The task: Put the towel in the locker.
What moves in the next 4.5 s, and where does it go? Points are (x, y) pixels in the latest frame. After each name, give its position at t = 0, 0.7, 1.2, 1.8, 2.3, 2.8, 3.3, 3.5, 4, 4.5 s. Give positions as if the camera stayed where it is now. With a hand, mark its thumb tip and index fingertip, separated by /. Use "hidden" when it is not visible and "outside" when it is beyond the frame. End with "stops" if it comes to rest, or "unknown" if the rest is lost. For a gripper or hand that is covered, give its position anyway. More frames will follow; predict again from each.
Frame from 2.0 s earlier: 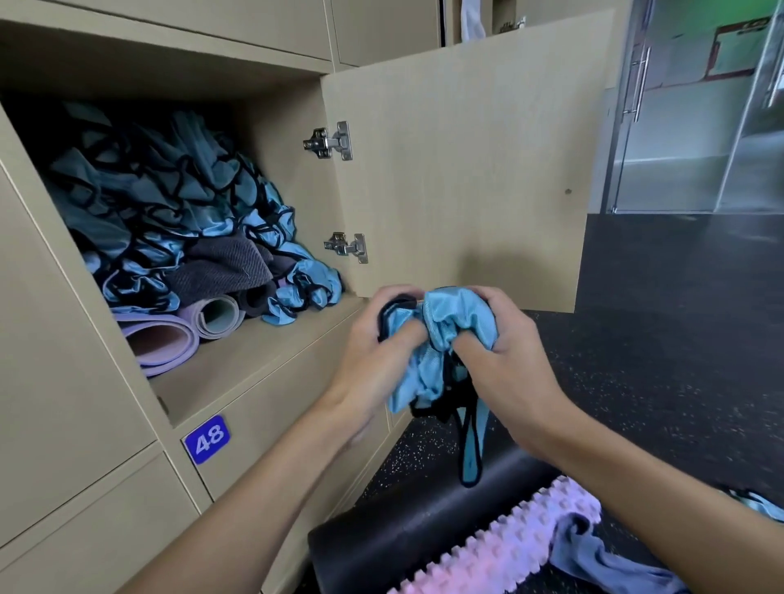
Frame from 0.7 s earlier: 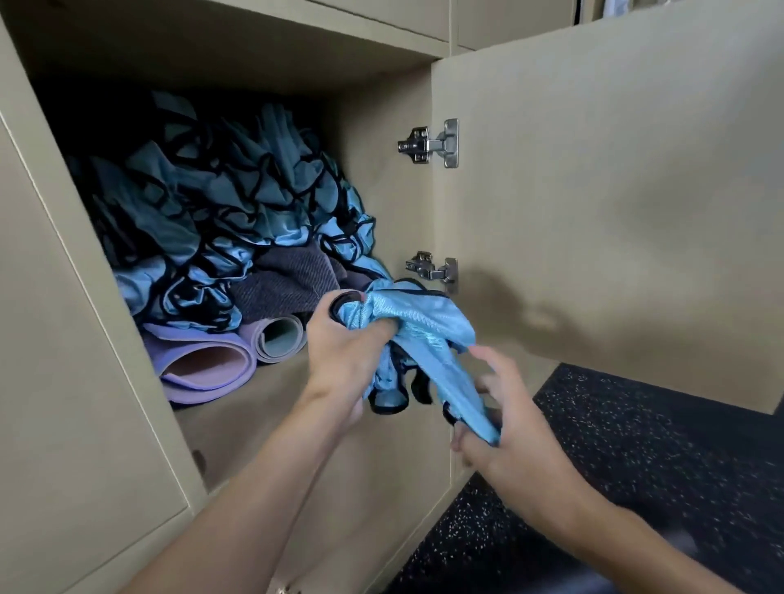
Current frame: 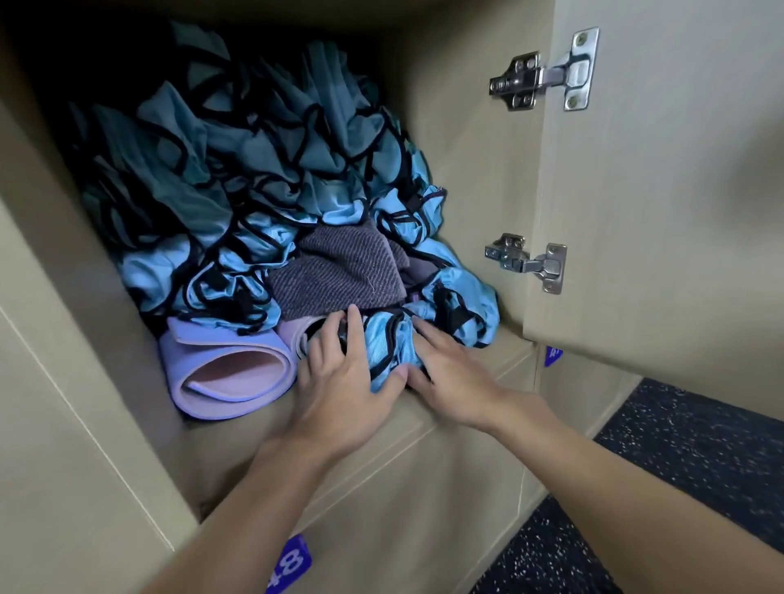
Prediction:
light blue bib with black trim: (385, 345) (383, 340) (387, 344) (367, 351) (351, 356) (347, 341) (351, 347) (357, 335) stops
left hand: (406, 363)/(350, 299) (378, 359)/(368, 308) (385, 369)/(364, 312) (359, 452)/(345, 386) (367, 467)/(331, 397) (348, 402)/(323, 378) (350, 432)/(323, 392) (432, 454)/(411, 407) outside outside
right hand: (393, 364)/(400, 326) (392, 348)/(379, 319) (390, 369)/(383, 323) (422, 459)/(418, 395) (345, 421)/(338, 391) (334, 379)/(352, 363) (363, 410)/(369, 378) (454, 467)/(449, 431) outside outside

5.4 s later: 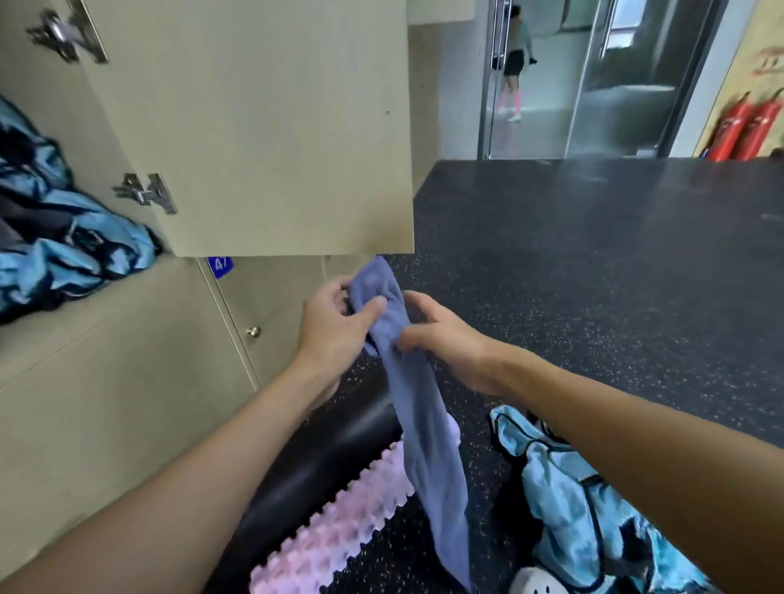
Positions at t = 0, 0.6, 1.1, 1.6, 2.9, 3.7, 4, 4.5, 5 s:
purple-blue towel: (416, 398) (331, 347) (257, 358) (242, 334) (21, 313) outside outside outside outside
left hand: (380, 303)/(374, 287) (125, 285)/(132, 295) (176, 331)/(161, 292) (95, 300)/(105, 280) outside outside outside outside outside
right hand: (390, 345)/(391, 299) (291, 357)/(283, 314) (190, 386)/(185, 297) (179, 342)/(172, 301) outside outside outside outside outside

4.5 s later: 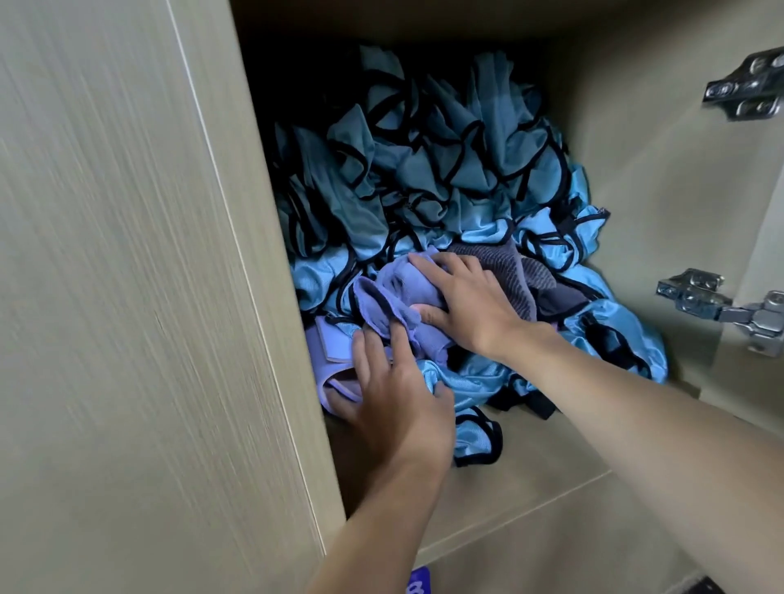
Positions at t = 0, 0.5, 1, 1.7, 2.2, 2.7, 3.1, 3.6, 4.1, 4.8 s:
purple-blue towel: (399, 300) (405, 291) (426, 292) (419, 286) stops
left hand: (438, 374)/(395, 317) (437, 372)/(390, 319) (446, 388)/(373, 324) outside unknown
right hand: (409, 302)/(413, 247) (418, 304)/(437, 233) (443, 336)/(460, 248) outside unknown

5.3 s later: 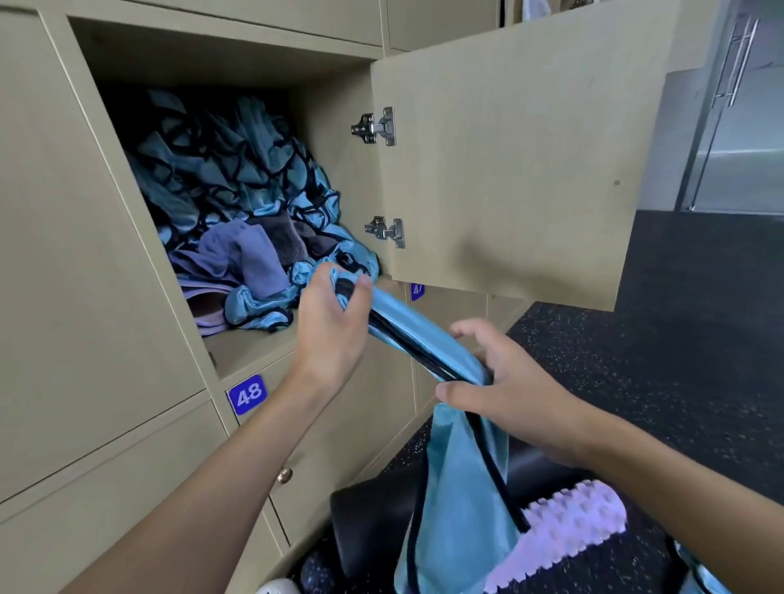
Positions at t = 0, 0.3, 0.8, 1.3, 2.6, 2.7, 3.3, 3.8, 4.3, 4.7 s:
light blue bib with black trim: (459, 447) (459, 456) (493, 426) (461, 412) (390, 302) (368, 290) (265, 294) (256, 316) (250, 315) (238, 314)
left hand: (358, 271)/(359, 286) (412, 286)/(399, 276) (389, 314)/(382, 277) (463, 313)/(435, 288) (384, 281)/(367, 264) (359, 269)/(342, 254) (262, 279)/(234, 279) (249, 307)/(227, 286) (271, 328)/(224, 298) (268, 329)/(224, 299)
right hand: (436, 390)/(436, 346) (428, 361)/(410, 349) (458, 394)/(442, 326) (438, 356)/(424, 324) (380, 324)/(421, 249) (358, 312)/(399, 255) (267, 323)/(271, 273) (266, 333)/(252, 296) (270, 319)/(249, 298) (245, 299)/(236, 267)

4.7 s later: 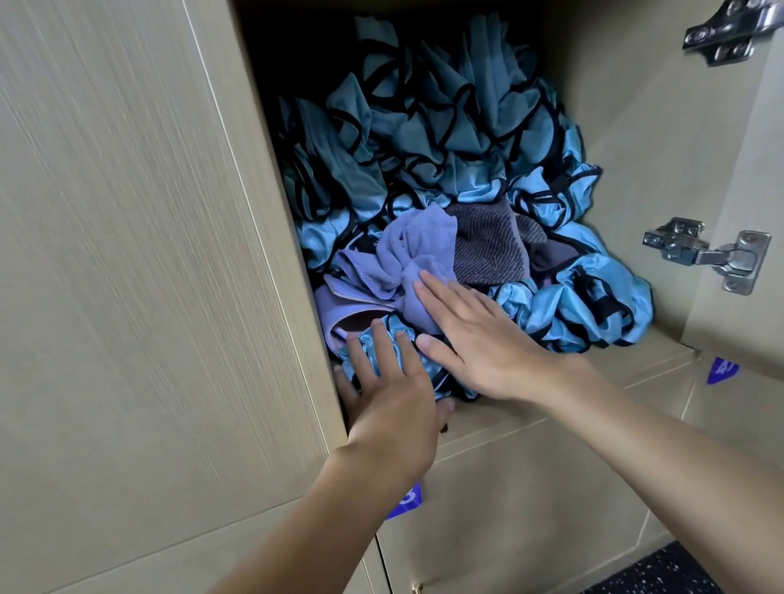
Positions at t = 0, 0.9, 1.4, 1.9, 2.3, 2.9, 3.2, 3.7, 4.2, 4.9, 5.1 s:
light blue bib with black trim: (407, 355) (420, 362) (437, 361) (412, 369) stops
left hand: (444, 388)/(393, 324) (444, 394)/(406, 323) (454, 405)/(421, 315) (716, 565)/(670, 423) outside outside unknown
right hand: (420, 336)/(417, 280) (460, 347)/(446, 309) (474, 374)/(461, 322) (782, 557)/(757, 452) unknown

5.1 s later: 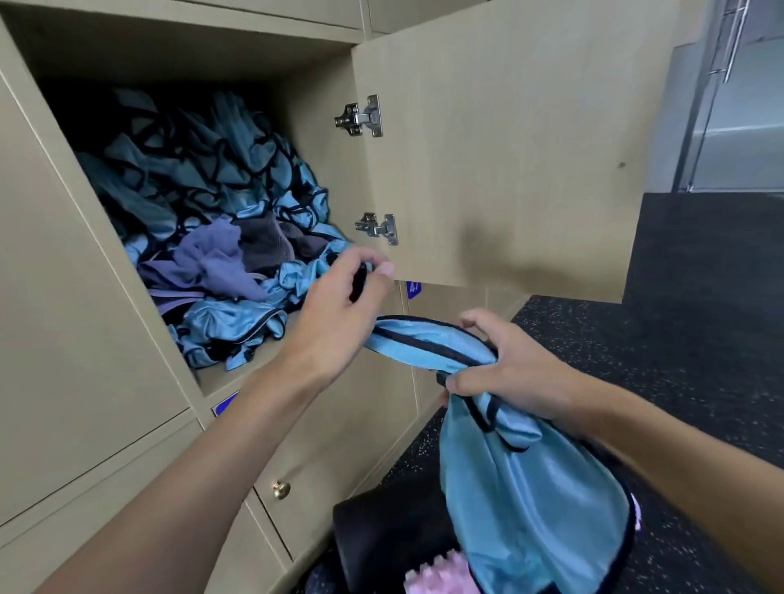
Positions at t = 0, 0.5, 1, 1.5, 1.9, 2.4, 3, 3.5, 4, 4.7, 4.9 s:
light blue bib with black trim: (508, 453) (445, 412) (412, 406) (426, 385) (413, 363) (385, 315) (307, 245) (252, 242) (250, 242) (245, 243) (243, 241)
left hand: (387, 263)/(394, 263) (413, 293)/(413, 299) (401, 292)/(382, 266) (451, 292)/(431, 266) (433, 300)/(407, 264) (382, 280)/(365, 250) (305, 236)/(340, 236) (258, 291)/(218, 266) (261, 295)/(221, 266) (265, 302)/(221, 267) (263, 302)/(224, 269)
right hand: (447, 386)/(443, 340) (426, 366)/(425, 297) (409, 376)/(422, 336) (422, 345)/(442, 311) (413, 335)/(438, 282) (387, 334)/(420, 279) (310, 279)/(321, 237) (243, 280)/(243, 235) (253, 284)/(257, 226) (255, 263)/(265, 228) (253, 265)/(264, 223)

